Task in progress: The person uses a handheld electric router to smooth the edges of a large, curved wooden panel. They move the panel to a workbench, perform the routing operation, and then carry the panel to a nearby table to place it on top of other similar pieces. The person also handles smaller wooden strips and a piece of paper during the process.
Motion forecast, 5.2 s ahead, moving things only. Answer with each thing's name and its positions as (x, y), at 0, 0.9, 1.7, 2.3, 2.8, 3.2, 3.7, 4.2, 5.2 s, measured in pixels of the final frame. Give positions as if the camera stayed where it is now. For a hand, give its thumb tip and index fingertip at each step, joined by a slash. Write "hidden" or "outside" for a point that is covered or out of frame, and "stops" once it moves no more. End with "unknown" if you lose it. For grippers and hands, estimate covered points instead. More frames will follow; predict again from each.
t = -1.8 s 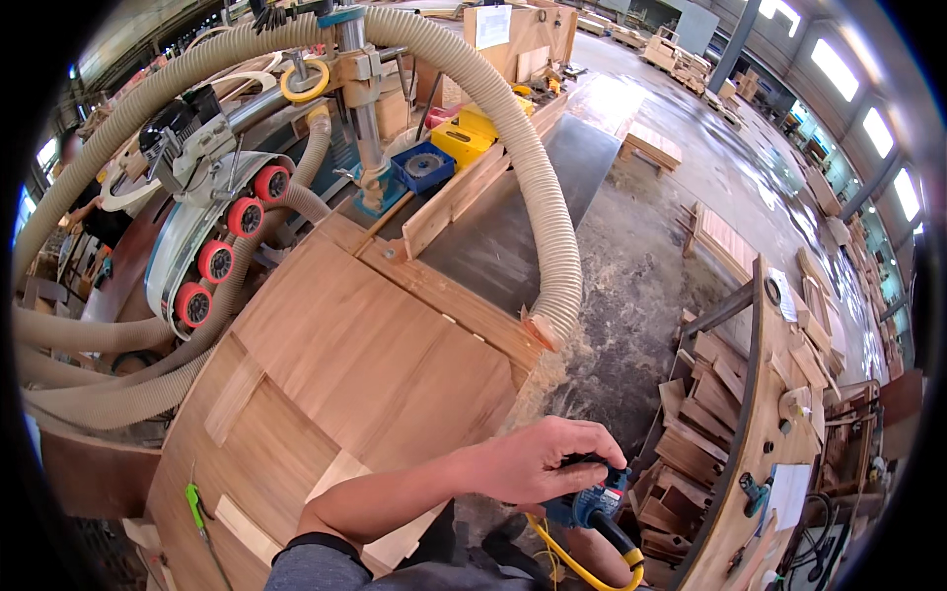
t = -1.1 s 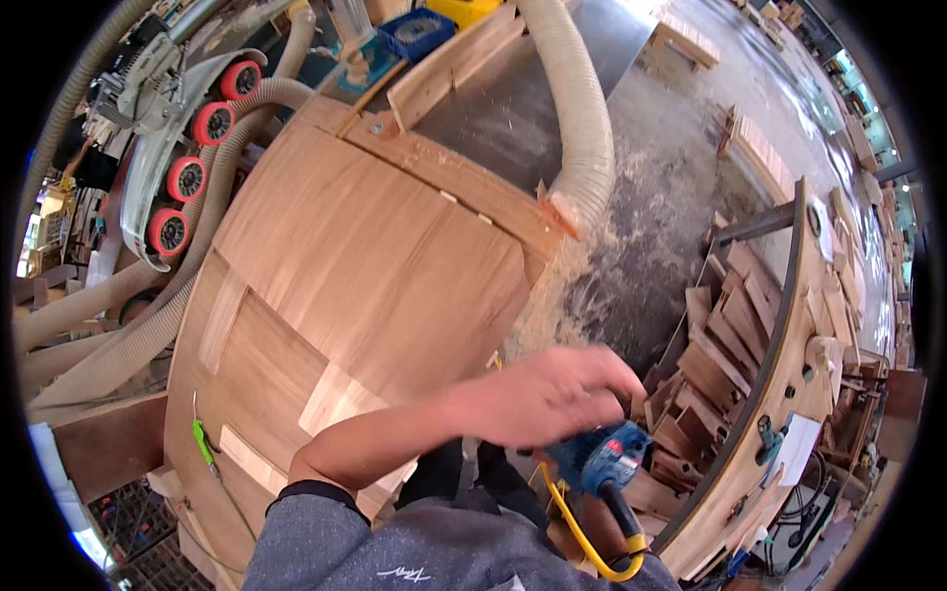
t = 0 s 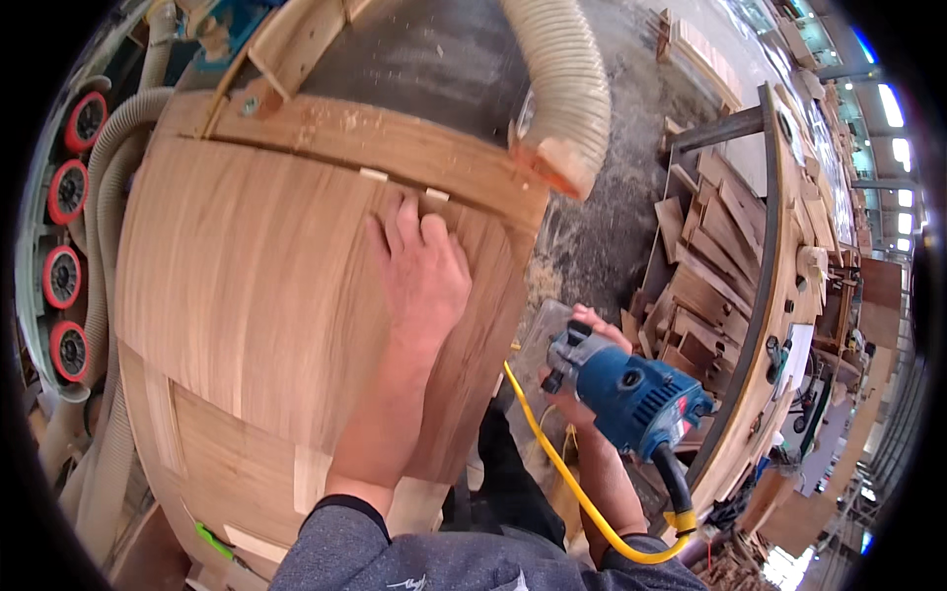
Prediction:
blue handheld router with yellow cord: (624, 389) (583, 348) (580, 343) (585, 346) (587, 339) (599, 340) (611, 335) (611, 331) (625, 317)
large wooden panel with rounded corner: (296, 303) (256, 272) (255, 270) (263, 264) (275, 259) (284, 260) (296, 263) (298, 265) (306, 265)
left hand: (450, 238)/(439, 230) (488, 272)/(454, 212) (508, 288)/(457, 209) (506, 301)/(457, 211) (506, 299)/(460, 212) (506, 291)/(461, 212) (507, 293)/(461, 211) (507, 289)/(462, 211) (507, 280)/(465, 213)
right hand: (551, 376)/(595, 331) (509, 345)/(556, 300) (506, 342)/(552, 298) (512, 335)/(559, 295) (513, 328)/(560, 291) (514, 324)/(564, 284) (511, 327)/(570, 279) (515, 313)/(571, 273) (522, 303)/(581, 264)

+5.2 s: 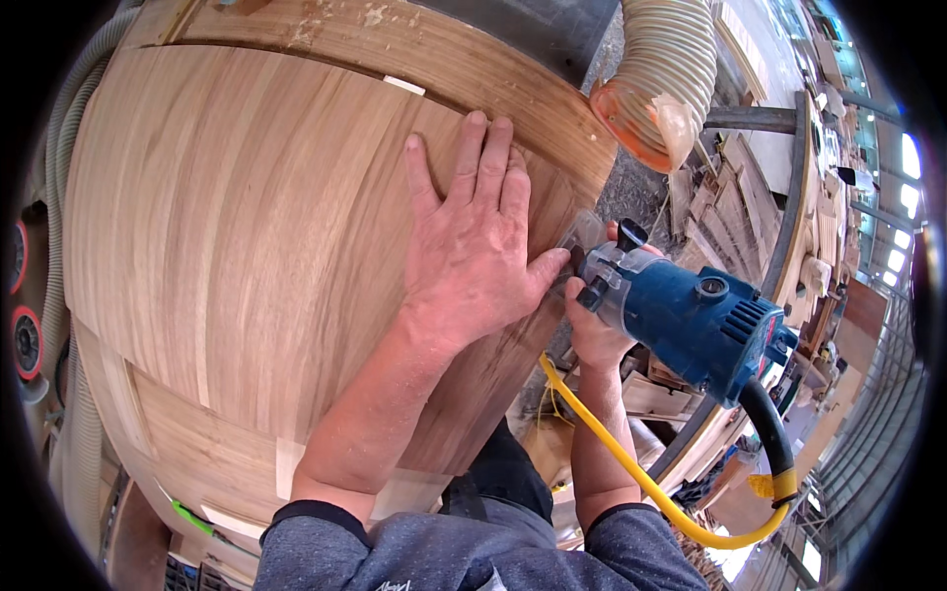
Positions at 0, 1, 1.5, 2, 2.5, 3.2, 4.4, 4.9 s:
blue handheld router with yellow cord: (685, 316) (688, 311) (693, 307) (694, 306) (698, 303) (701, 295) (701, 285) (700, 282)
right hand: (565, 278)/(642, 244) (563, 275)/(641, 238) (567, 268)/(643, 236) (568, 264)/(642, 234) (567, 260)/(639, 228) (565, 254)/(636, 221) (563, 247)/(636, 211) (563, 244)/(633, 207)

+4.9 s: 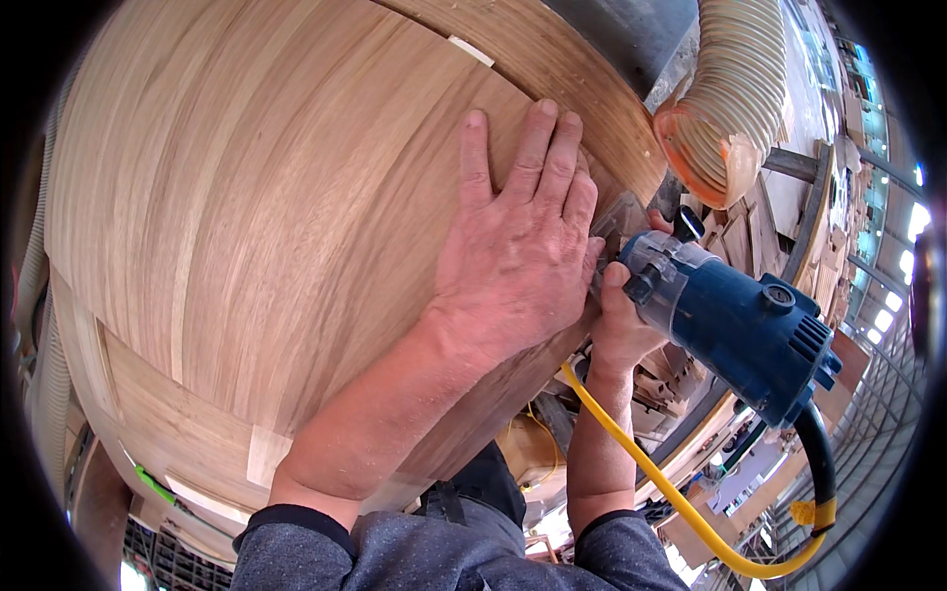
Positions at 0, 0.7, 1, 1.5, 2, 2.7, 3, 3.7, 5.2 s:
blue handheld router with yellow cord: (731, 324) (731, 320) (730, 312) (728, 334) (715, 357) (732, 323) (733, 317) (732, 310) (745, 274)
right hand: (605, 259)/(677, 234) (600, 257)/(677, 229) (601, 250)/(672, 226) (603, 273)/(680, 247) (607, 307)/(687, 272) (603, 262)/(689, 235) (598, 252)/(686, 225) (603, 251)/(690, 224) (612, 223)/(691, 185)

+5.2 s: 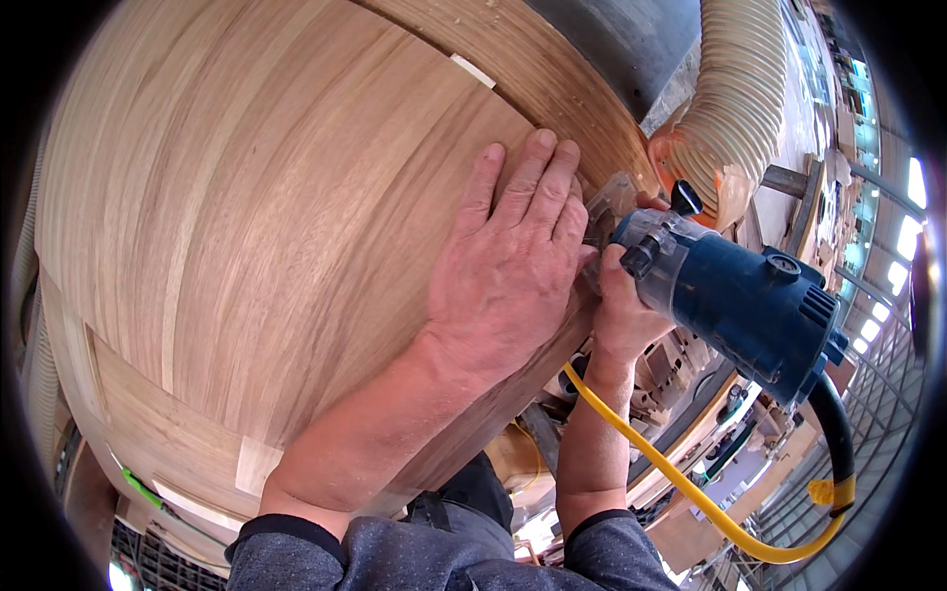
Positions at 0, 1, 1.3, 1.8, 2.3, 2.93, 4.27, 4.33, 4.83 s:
blue handheld router with yellow cord: (731, 300) (735, 293) (738, 289) (740, 284) (739, 271) (733, 233) (706, 414) (701, 412) (700, 400)
large wooden panel with rounded corner: (318, 236) (319, 242) (318, 245) (320, 246) (322, 243) (320, 237) (316, 262) (309, 266) (310, 270)
left hand: (583, 253)/(571, 195) (578, 248)/(574, 197) (579, 249)/(573, 191) (580, 244)/(573, 196) (574, 239)/(579, 167) (568, 229)/(571, 146) (537, 227)/(562, 171) (541, 231)/(568, 178) (555, 299)/(560, 244)
right hand: (602, 247)/(682, 211) (605, 241)/(667, 206) (604, 236)/(664, 202) (604, 229)/(663, 194) (601, 219)/(658, 180) (584, 197)/(640, 151) (665, 390)/(703, 367) (661, 388)/(699, 365) (659, 376)/(695, 355)

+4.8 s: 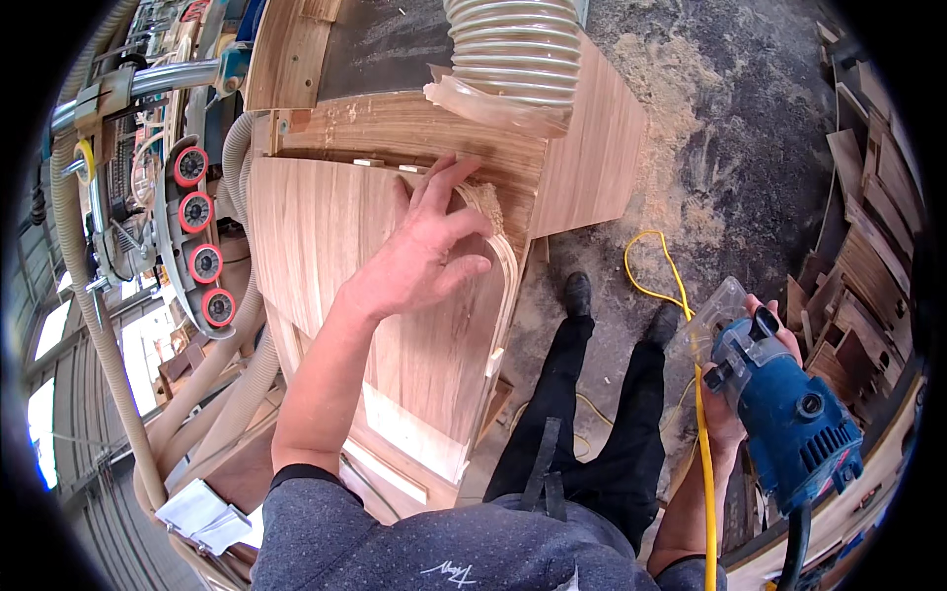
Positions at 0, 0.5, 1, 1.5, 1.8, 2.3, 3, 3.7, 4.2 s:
blue handheld router with yellow cord: (781, 408) (779, 419) (769, 529) outside outside outside hidden (750, 560) (816, 500)
large wooden panel with rounded corner: (379, 281) (376, 283) (350, 274) stops
left hand: (489, 270)/(479, 224) (513, 273)/(496, 216) outside/(828, 534) outside unknown
right hand: (705, 360)/(772, 326) (711, 371)/(769, 328) (741, 439)/(808, 401) (765, 545)/(807, 558) unknown

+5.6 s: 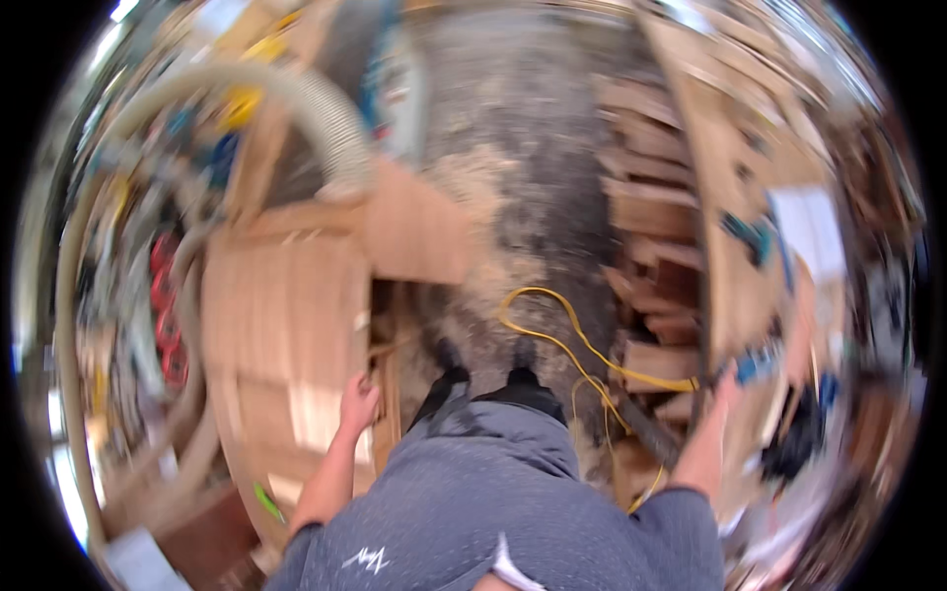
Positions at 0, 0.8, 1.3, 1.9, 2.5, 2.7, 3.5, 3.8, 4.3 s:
large wooden panel with rounded corner: (289, 313) (304, 311) (295, 313) (290, 307) (177, 179) (257, 249) (279, 298) (282, 315) (307, 323)
left hand: (375, 390)/(365, 377) (294, 385)/(298, 390) (296, 365)/(307, 365) (286, 375)/(294, 371) (195, 413)/(187, 419) (221, 418)/(195, 414) (254, 383)/(239, 358) (275, 383)/(263, 359) (276, 386)/(272, 385)
right hand: (729, 359)/(727, 373) (475, 274)/(485, 264) (304, 252)/(303, 227) (267, 231)/(285, 221) (193, 192)/(207, 210) (229, 198)/(218, 222) (351, 257)/(342, 262) (352, 267)/(342, 269) (389, 300)/(397, 309)

